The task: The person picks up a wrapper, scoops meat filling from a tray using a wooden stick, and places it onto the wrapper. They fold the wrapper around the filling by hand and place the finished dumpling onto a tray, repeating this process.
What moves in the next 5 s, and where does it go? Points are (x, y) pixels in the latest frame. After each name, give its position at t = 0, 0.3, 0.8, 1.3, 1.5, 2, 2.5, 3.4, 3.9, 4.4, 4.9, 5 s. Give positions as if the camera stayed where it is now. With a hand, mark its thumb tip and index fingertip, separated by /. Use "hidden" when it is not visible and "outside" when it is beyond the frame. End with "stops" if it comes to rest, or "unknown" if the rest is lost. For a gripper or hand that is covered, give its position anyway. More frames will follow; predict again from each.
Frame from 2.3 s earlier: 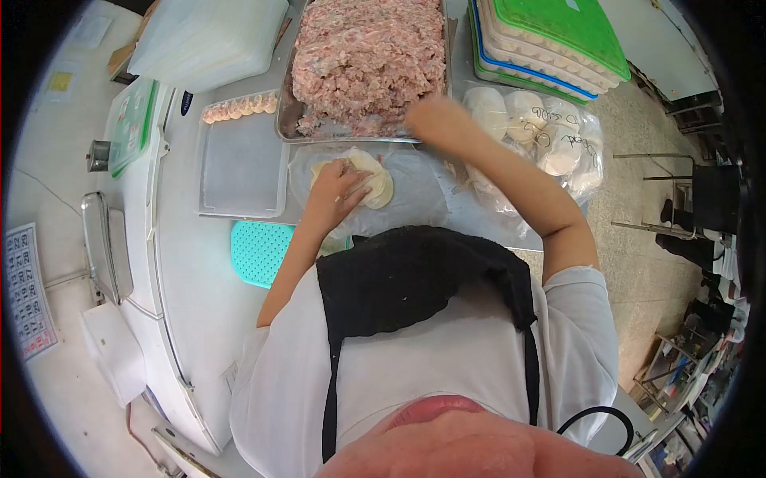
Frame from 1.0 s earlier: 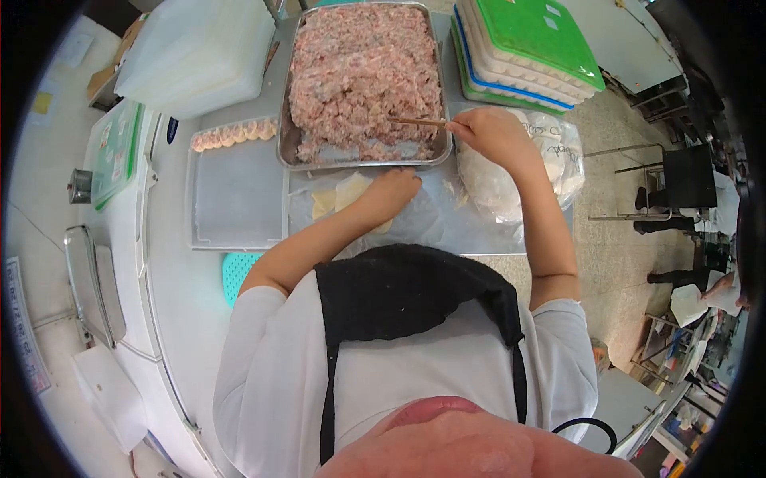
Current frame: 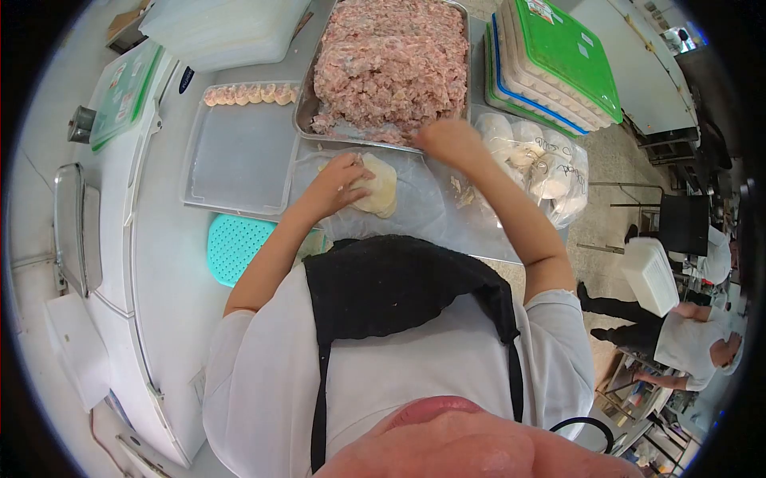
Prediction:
wooden stick: (405, 140) (411, 139) (398, 124) (384, 108) (392, 95) (408, 105) (423, 97) (459, 103) (424, 102) (408, 116) (423, 116) (413, 112)
round dumpling wrapper: (375, 178) (364, 175) (251, 134) (308, 108) (364, 93) (358, 91) (370, 91) (386, 91) (381, 89) (372, 104) (322, 101) (317, 100)
left hand: (367, 182)/(369, 171) (362, 165)/(361, 163) (228, 119)/(239, 107) (299, 93)/(311, 88) (336, 64)/(358, 58) (321, 50)/(368, 53) (392, 98)/(384, 53) (414, 107)/(402, 72) (403, 111)/(386, 94) (397, 117)/(394, 87) (341, 120)/(335, 81) (337, 123)/(333, 81)
right hand: (421, 138)/(431, 139) (429, 135)/(434, 145) (358, 115)/(377, 116) (388, 105)/(382, 118) (401, 103)/(397, 100) (446, 130)/(446, 113) (459, 122)/(448, 109) (490, 120)/(481, 106) (449, 117)/(446, 104) (446, 144)/(442, 124) (445, 137)/(447, 129) (434, 139)/(435, 125)

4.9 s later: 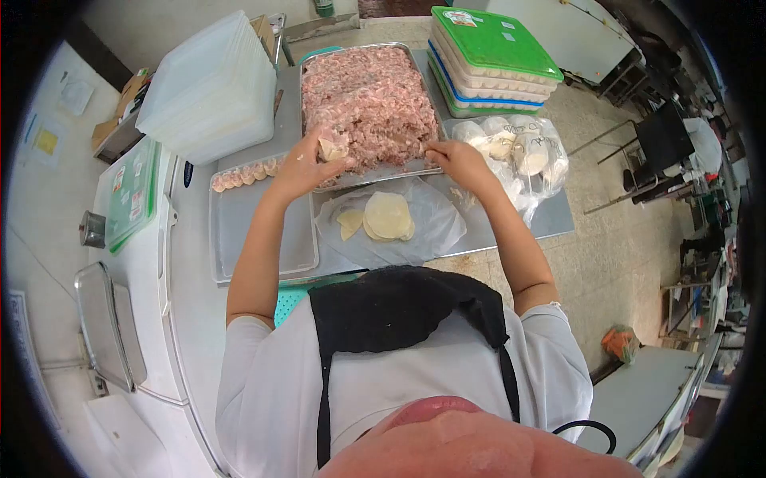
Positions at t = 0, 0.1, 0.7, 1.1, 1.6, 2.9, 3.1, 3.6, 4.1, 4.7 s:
wooden stick: (409, 141) (402, 136) (383, 148) (392, 132) (372, 145) (389, 155) (404, 135) (431, 155) (425, 132) (408, 161)
round dumpling wrapper: (332, 148) (330, 147) (354, 144) (349, 139) (257, 175) (298, 174) stops
left hand: (351, 159)/(335, 132) (350, 160)/(334, 132) (375, 157)/(363, 130) (370, 152)/(354, 128) (256, 178)/(256, 163) (347, 174)/(336, 159) (378, 165)/(370, 144) (389, 172)/(385, 165) (395, 215)/(390, 204) (385, 210)/(381, 203)
right hand: (433, 151)/(431, 144) (426, 150)/(422, 141) (417, 159)/(413, 147) (425, 139)/(421, 129) (397, 160)/(396, 150) (424, 171)/(420, 175) (434, 131)/(441, 132) (452, 142)/(453, 144) (445, 132)/(447, 134) (435, 146)/(440, 148)

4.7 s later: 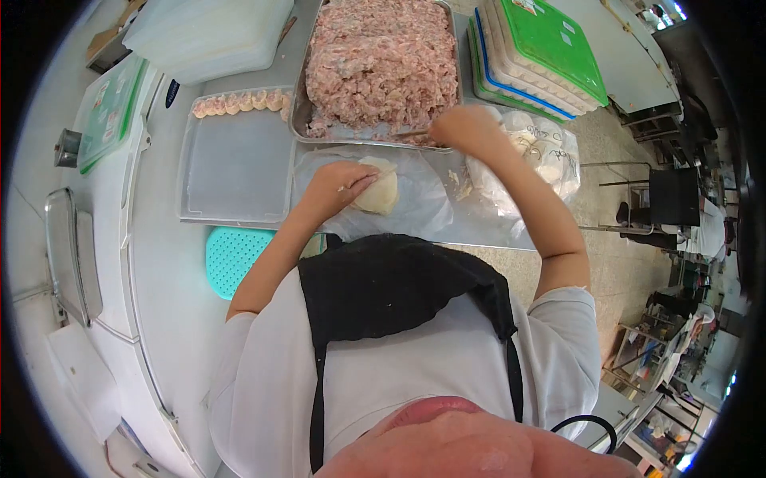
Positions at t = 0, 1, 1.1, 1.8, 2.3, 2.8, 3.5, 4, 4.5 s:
wooden stick: (413, 133) hidden hidden (369, 117) (375, 104) (433, 71) (441, 93) (414, 90) (415, 101)
round dumpling wrapper: (376, 177) (248, 154) (246, 156) (323, 108) (324, 87) (354, 71) (406, 79) (379, 85) (393, 93)
left hand: (372, 181)/(369, 172) (218, 145)/(230, 133) (219, 149)/(229, 137) (279, 87)/(323, 76) (296, 66)/(325, 63) (368, 72)/(346, 55) (430, 84)/(416, 47) (402, 98)/(382, 88) (409, 107)/(400, 80)
right hand: (449, 126)/(454, 130) (369, 115)/(380, 118) (346, 129)/(362, 127) (395, 125)/(397, 117) (407, 107)/(404, 93) (453, 89)/(446, 81) (468, 104)/(457, 105) (441, 106)/(433, 91) (449, 112)/(436, 99)

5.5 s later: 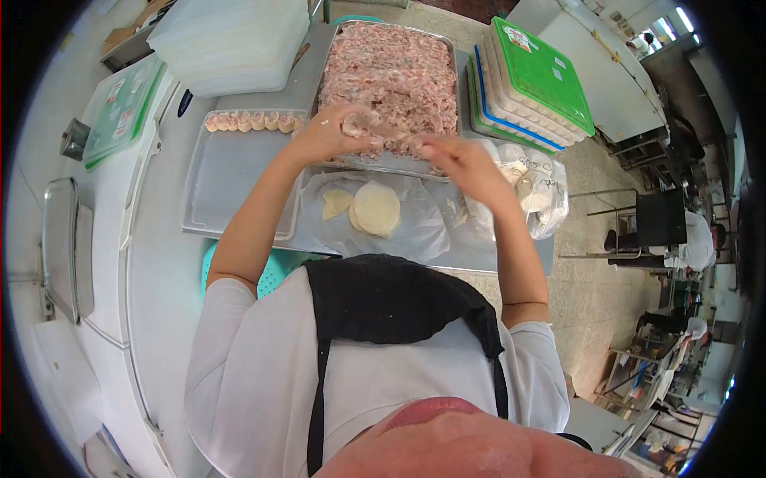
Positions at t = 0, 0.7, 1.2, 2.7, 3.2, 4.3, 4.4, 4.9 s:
wooden stick: (401, 136) (390, 129) (400, 162) (338, 155) hidden (364, 156) (358, 154) (375, 127)
round dumpling wrapper: (357, 124) (254, 138) (284, 135) stops
round dumpling wrapper: hidden (370, 207) (370, 207) (370, 207) (370, 207) (333, 189) (328, 183) (338, 167)
left hand: (372, 144)/(368, 114) (258, 148)/(253, 128) (289, 137)/(275, 103) (336, 202)/(334, 194) (321, 182)/(329, 180) (327, 172)/(333, 171) (313, 157)/(323, 158) (330, 143)/(347, 145)
right hand: (428, 151)/(422, 137) (409, 155)/(412, 144) (411, 186)/(412, 181) (361, 157)/(366, 159) (380, 140)/(384, 141) (373, 153)/(384, 160) (369, 150)/(378, 156) (385, 131)/(381, 149)

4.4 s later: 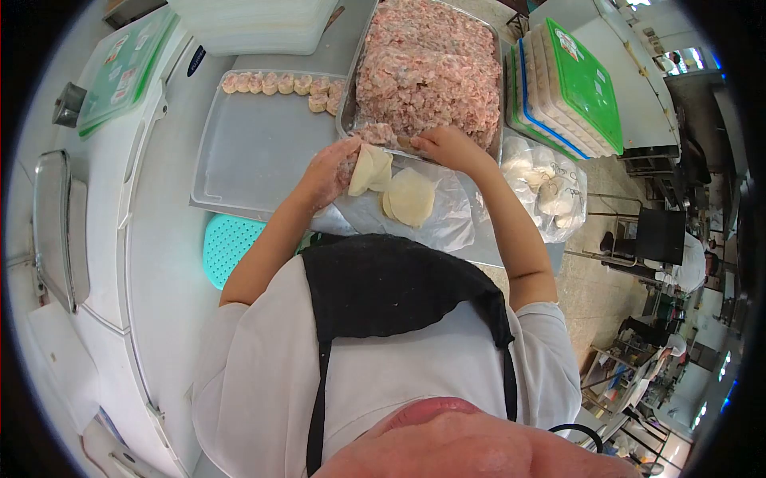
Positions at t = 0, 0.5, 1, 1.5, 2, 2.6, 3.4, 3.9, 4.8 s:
wooden stick: (401, 140) (432, 118) (435, 138) (460, 139) (497, 149) (511, 130) (389, 157) (442, 178) (445, 135)
round dumpling wrapper: (369, 168) (383, 154) (392, 110) (428, 101) (459, 129) (489, 133) (344, 135) (245, 118) (300, 100)
left hand: (358, 140)/(367, 142) (382, 129)/(397, 132) (362, 71)/(402, 83) (414, 55)/(433, 72) (477, 157)/(483, 133) (504, 153)/(502, 108) (367, 156)/(367, 126) (255, 129)/(247, 99) (346, 150)/(351, 134)
right hand: (415, 137)/(421, 144) (444, 125)/(433, 142) (457, 165)/(463, 153) (483, 165)/(486, 149) (520, 176)/(508, 156) (528, 154)/(522, 138) (431, 187)/(424, 162) (451, 206)/(452, 191) (471, 151)/(462, 138)

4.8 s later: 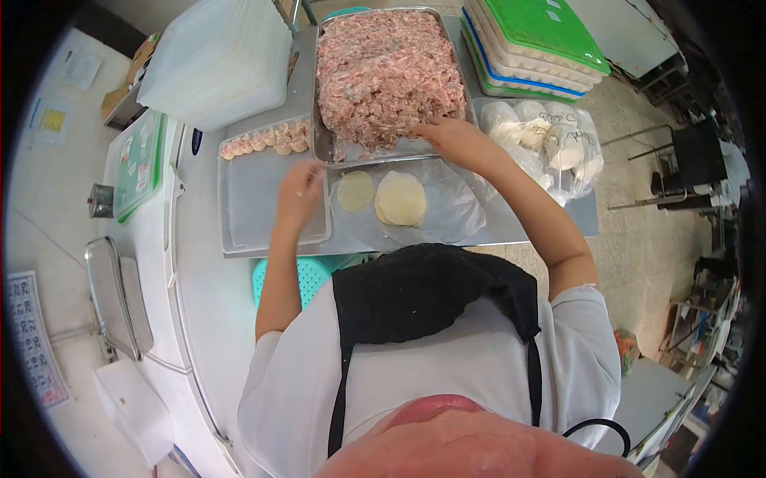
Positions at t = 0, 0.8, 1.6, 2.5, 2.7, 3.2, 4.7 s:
wooden stick: (401, 129) hidden hidden (394, 118) (406, 110) (452, 97) (321, 139)
round dumpling wrapper: (356, 191) (331, 181) (263, 186) (350, 118) (365, 115) (400, 103) (294, 155)
left hand: (320, 176)/(320, 161) (314, 170)/(321, 164) (250, 175)/(257, 164) (303, 104)/(343, 93) (321, 95)/(355, 88) (418, 100)/(400, 61) (313, 165)/(303, 142)
right hand: (431, 134)/(420, 125) (426, 123)/(419, 122) (373, 138)/(375, 137) (429, 132)/(417, 118) (457, 121)/(441, 108) (484, 105)/(471, 96) (356, 147)/(350, 129)

